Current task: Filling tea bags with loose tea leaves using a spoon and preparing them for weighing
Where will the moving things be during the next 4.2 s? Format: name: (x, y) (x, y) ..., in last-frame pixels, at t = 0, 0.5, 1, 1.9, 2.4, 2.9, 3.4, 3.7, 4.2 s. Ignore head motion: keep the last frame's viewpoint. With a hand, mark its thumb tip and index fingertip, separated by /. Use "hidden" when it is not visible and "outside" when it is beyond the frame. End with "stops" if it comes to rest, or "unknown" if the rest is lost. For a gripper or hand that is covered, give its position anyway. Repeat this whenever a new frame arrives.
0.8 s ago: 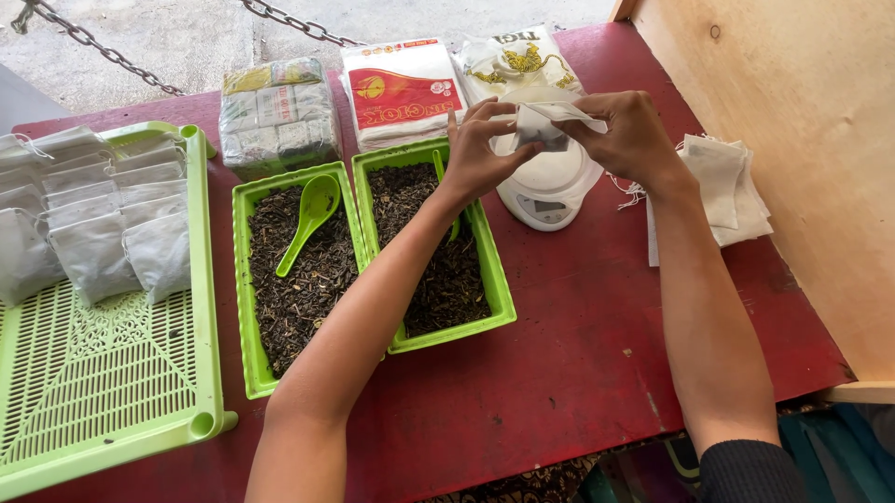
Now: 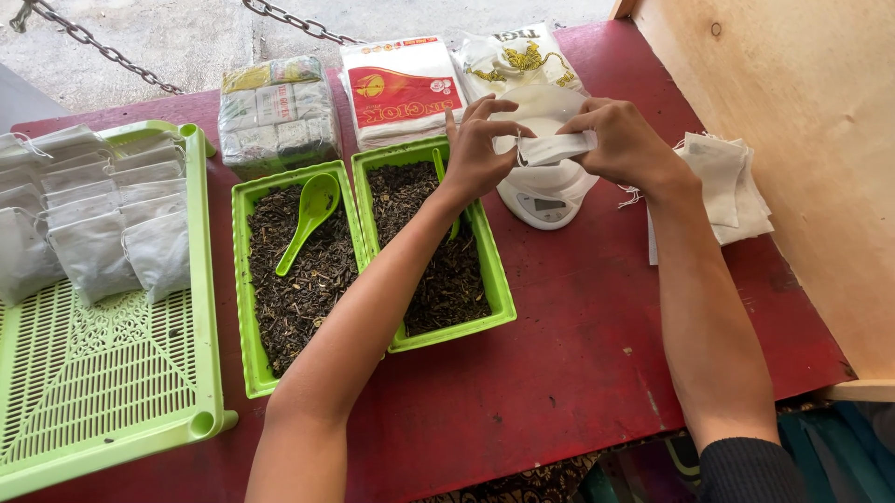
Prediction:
white tea bag with tea leaves: (551, 147) (552, 136) (551, 127) (551, 124) (551, 125) (552, 125) (549, 127) (541, 128) (541, 128)
left hand: (525, 147)/(534, 137) (541, 152)/(525, 145) (529, 144)/(525, 144) (527, 145)/(528, 144) (526, 147)/(527, 145) (525, 147)/(525, 144) (524, 144)/(521, 147) (520, 140)/(510, 109) (542, 150)/(542, 138)
right hand: (567, 155)/(561, 142) (567, 133)/(569, 113) (570, 145)/(577, 127) (570, 149)/(571, 140) (569, 151)/(571, 141) (570, 148)/(571, 138) (573, 143)/(581, 147) (574, 139)/(576, 133) (563, 144)/(560, 129)

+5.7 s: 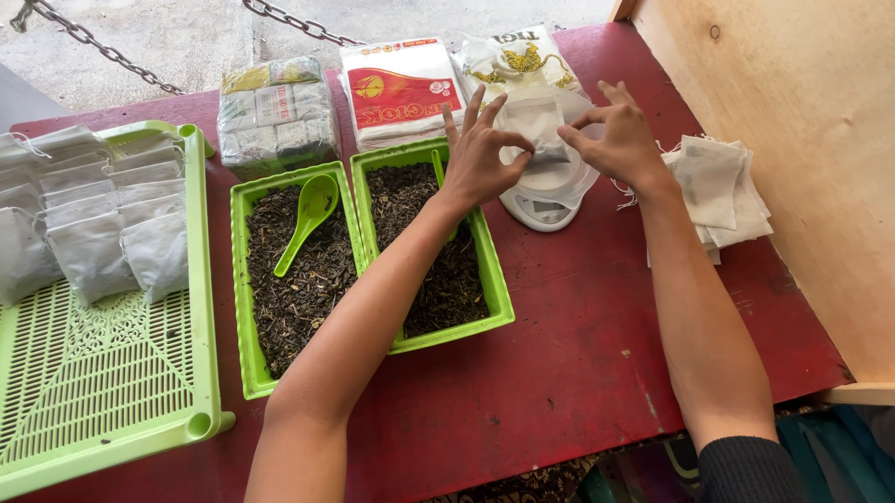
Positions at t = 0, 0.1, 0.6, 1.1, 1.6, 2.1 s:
white tea bag with tea leaves: (537, 133) (537, 133) (540, 84) (556, 97) (560, 104) (564, 105)
left hand: (529, 158)/(536, 154) (529, 159)/(536, 155) (547, 141)/(523, 107) (532, 137)/(527, 118) (541, 129)/(538, 107) (542, 121)/(542, 116)
right hand: (559, 133)/(566, 132) (560, 139)/(564, 136) (568, 95)/(572, 88) (552, 125)/(550, 103) (549, 135)/(544, 124) (545, 128)/(544, 129)

